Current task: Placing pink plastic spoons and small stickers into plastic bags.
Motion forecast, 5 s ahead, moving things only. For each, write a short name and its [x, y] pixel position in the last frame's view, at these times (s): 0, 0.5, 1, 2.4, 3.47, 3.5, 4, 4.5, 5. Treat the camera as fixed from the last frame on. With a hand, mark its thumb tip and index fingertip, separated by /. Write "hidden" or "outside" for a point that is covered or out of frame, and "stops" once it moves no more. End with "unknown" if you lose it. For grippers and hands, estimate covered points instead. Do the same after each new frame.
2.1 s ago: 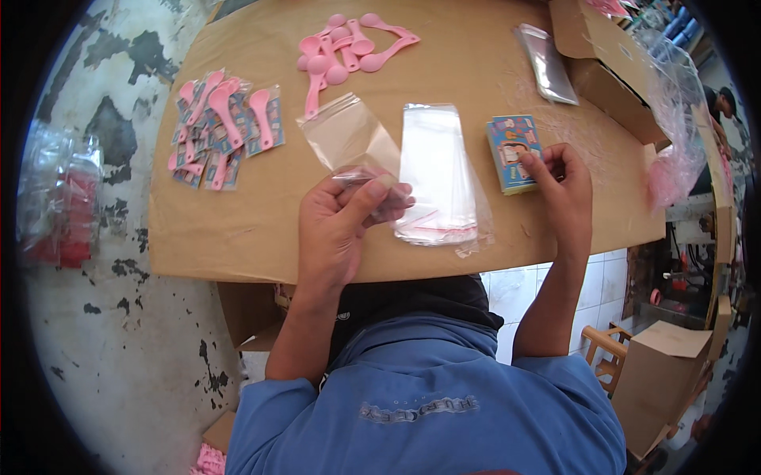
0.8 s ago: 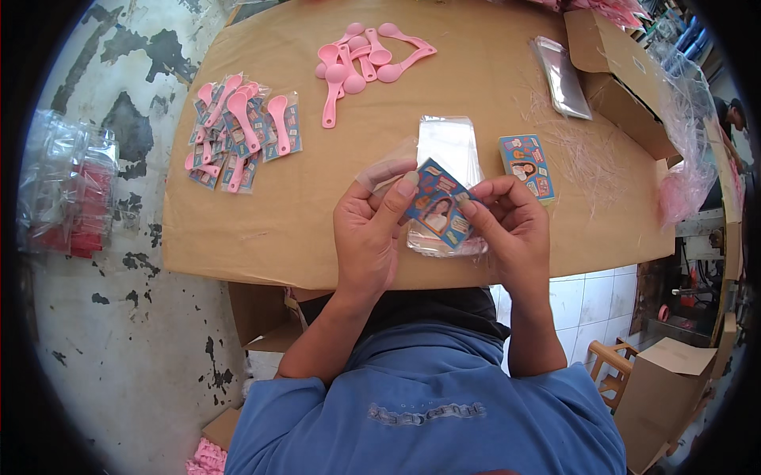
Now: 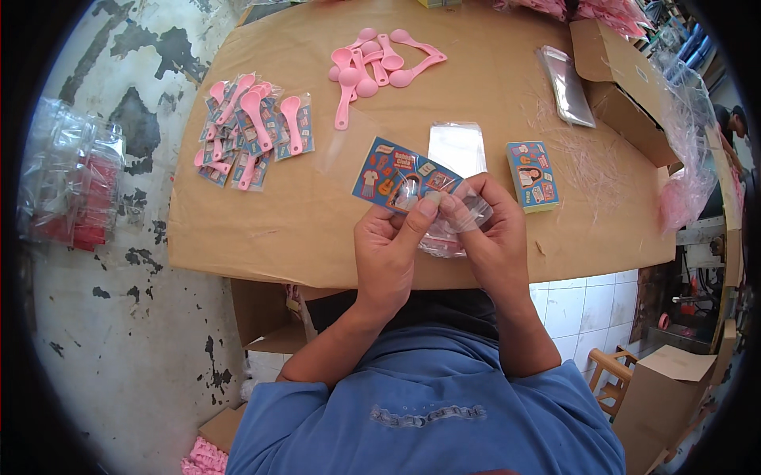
clear plastic bag: [422, 190] [417, 225] [386, 219] [399, 203] [431, 208] [430, 209] [418, 207] [421, 216] [390, 210]
blue sticker card: [407, 180] [392, 215] [365, 200] [378, 192] [398, 193] [398, 195] [412, 200] [381, 196] [362, 195]
left hand: [427, 204]/[431, 185] [370, 188]/[333, 128] [350, 171]/[358, 137] [347, 170]/[364, 133] [376, 165]/[411, 130] [381, 166]/[415, 132] [366, 168]/[397, 124] [384, 179]/[405, 137] [344, 167]/[365, 139]
right hand: [448, 200]/[447, 199] [427, 223]/[438, 213] [419, 228]/[426, 193] [445, 209]/[459, 188] [430, 207]/[441, 192] [430, 207]/[441, 192] [429, 209]/[444, 212] [420, 210]/[441, 210] [427, 220]/[440, 216]

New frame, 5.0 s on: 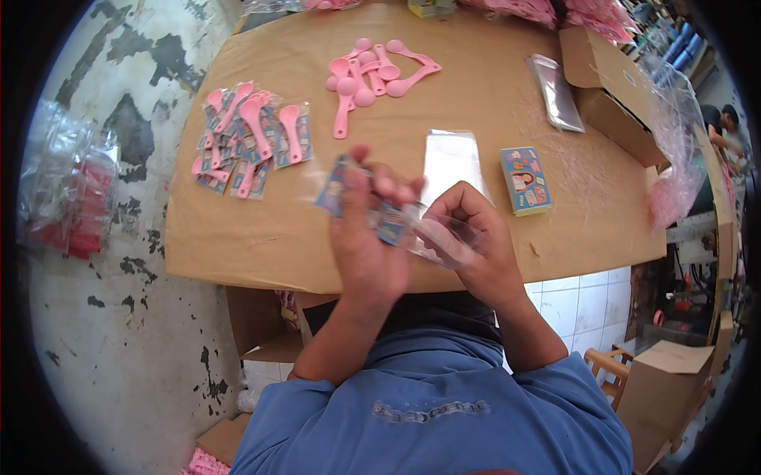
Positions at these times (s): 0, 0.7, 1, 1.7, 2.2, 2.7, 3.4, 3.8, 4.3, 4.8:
clear plastic bag: [390, 216] [326, 217] [333, 227] [307, 201] [390, 210] [394, 203] [429, 230] [418, 217] [420, 239] [427, 243]
blue sticker card: [363, 202] [309, 212] [320, 224] [290, 199] [368, 206] [378, 197] [404, 217] [416, 231] [417, 254] [423, 257]
pink plastic spoon: [413, 80] [413, 80] [404, 83] [424, 225] [372, 198] [376, 181] [412, 201] [426, 196] hidden hidden
left hand: [346, 175]/[364, 148] [280, 194]/[299, 172] [296, 203]/[315, 183] [243, 197]/[266, 155] [337, 181]/[367, 151] [366, 171]/[386, 145] [383, 179]/[411, 160] [413, 203]/[420, 172] [429, 226]/[426, 196] [436, 237]/[422, 194]
right hand: [425, 224]/[437, 220] [537, 85]/[547, 82] [428, 78]/[416, 71] [471, 238]/[463, 228] [428, 228]/[434, 213] [426, 217]/[442, 182] [431, 217]/[415, 193] [426, 220]/[436, 161] [437, 199]/[439, 186] [461, 177]/[461, 165]

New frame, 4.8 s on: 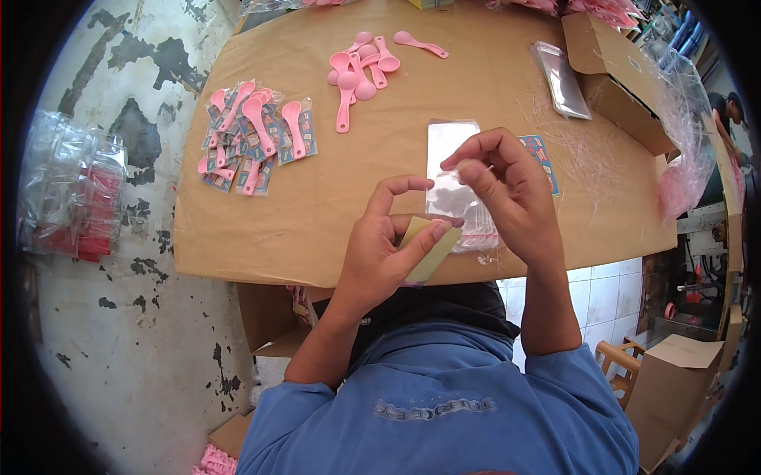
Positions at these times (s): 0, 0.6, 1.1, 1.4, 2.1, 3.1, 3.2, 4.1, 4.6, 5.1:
clear plastic bag: [433, 235] [436, 237] [428, 235] [431, 238] [416, 229] [432, 232] [434, 234] [310, 160] hidden hidden
blue sticker card: [429, 249] [432, 251] [425, 249] [431, 252] [416, 236] [432, 236] [434, 237] [308, 165] hidden hidden
pink plastic spoon: hidden hidden hidden hidden hidden [428, 201] [429, 202] [312, 158] hidden hidden
left hand: [442, 229]/[428, 186] [445, 230]/[433, 176] [436, 228]/[421, 174] [439, 234]/[429, 177] [420, 206]/[423, 190] [395, 212]/[399, 206] [396, 214]/[401, 207] [307, 171]/[298, 146] [242, 233]/[228, 163] [258, 281]/[280, 208]
right hand: [466, 167]/[466, 155] [459, 172]/[468, 146] [456, 182]/[456, 168] [460, 178]/[463, 165] [516, 181]/[504, 181] [461, 199]/[451, 202] [465, 200]/[454, 203] [457, 208]/[464, 182] [438, 248]/[436, 204] [414, 325]/[404, 315]

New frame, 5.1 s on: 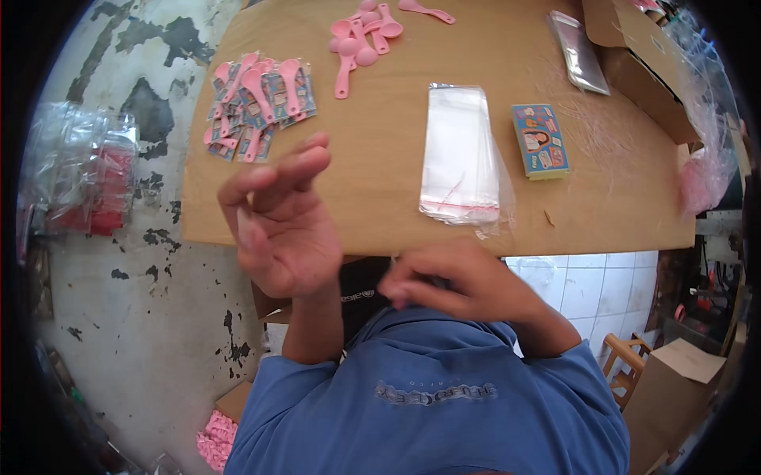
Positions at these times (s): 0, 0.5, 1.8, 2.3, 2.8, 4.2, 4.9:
clear plastic bag: hidden [452, 152] [452, 152] [437, 149] [424, 134] [415, 140] [437, 169]
blue sticker card: [540, 139] [540, 139] [540, 139] [540, 139] [558, 125] [455, 160] [445, 175]
left hand: [232, 246]/[246, 174] [436, 156]/[418, 126] [422, 155]/[402, 150] [401, 144]/[392, 133] [392, 144]/[388, 139] [427, 144]/[428, 119] [421, 152]/[391, 81]
right hand: [399, 299]/[391, 288] [594, 182]/[592, 164] [595, 202]/[606, 196] [558, 130]/[576, 135] [559, 125]/[563, 137] [487, 176]/[486, 163] [463, 177]/[460, 169]

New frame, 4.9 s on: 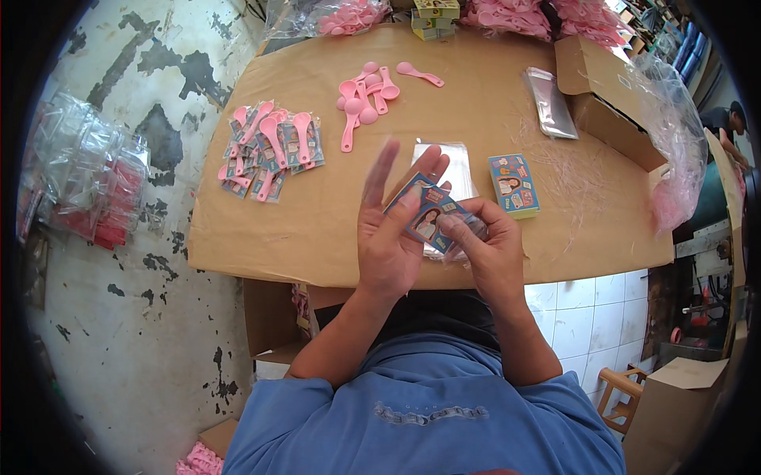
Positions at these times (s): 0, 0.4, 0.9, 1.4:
clear plastic bag: [428, 211] [430, 220] [344, 205] [332, 227]
blue sticker card: [434, 214] [416, 208] [345, 207] [335, 226]
left hand: [415, 196]/[393, 138] [408, 186]/[404, 143] [325, 175]/[333, 160] [310, 200]/[321, 182]
right hand: [448, 217]/[447, 212] [433, 217]/[454, 223] [448, 215]/[447, 204] [436, 80]/[434, 71]

